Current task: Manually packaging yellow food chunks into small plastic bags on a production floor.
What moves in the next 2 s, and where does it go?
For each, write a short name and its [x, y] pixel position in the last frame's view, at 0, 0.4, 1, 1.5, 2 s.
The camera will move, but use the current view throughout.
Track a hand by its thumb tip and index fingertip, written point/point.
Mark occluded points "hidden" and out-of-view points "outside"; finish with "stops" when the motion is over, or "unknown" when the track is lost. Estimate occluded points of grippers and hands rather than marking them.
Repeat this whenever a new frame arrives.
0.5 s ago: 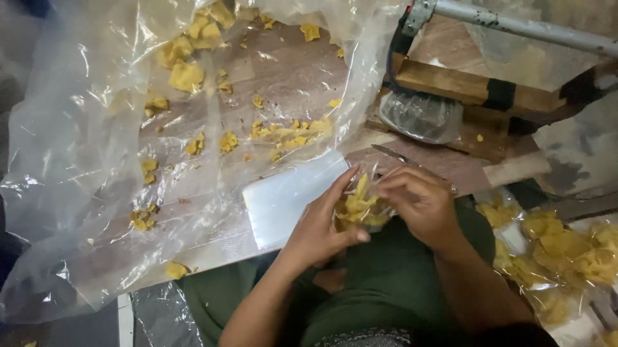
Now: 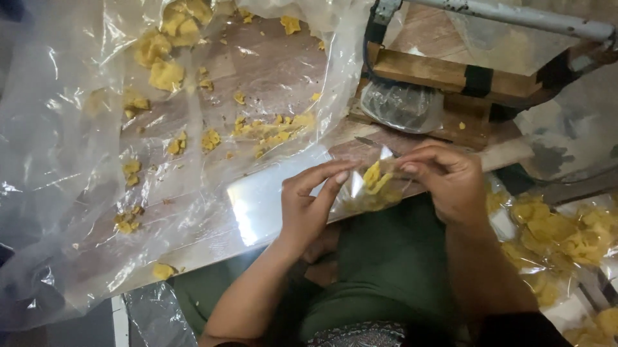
small clear plastic bag of yellow chips: [373, 185] [385, 183] [412, 147] [451, 91] [459, 90]
left hand: [352, 176]/[355, 167] [360, 156]/[367, 148] [384, 125]/[391, 105] [427, 27]/[429, 27] [432, 20]/[432, 23]
right hand: [399, 165]/[398, 164] [443, 155]/[441, 149] [467, 130]/[465, 114] [531, 48]/[527, 49] [542, 44]/[538, 44]

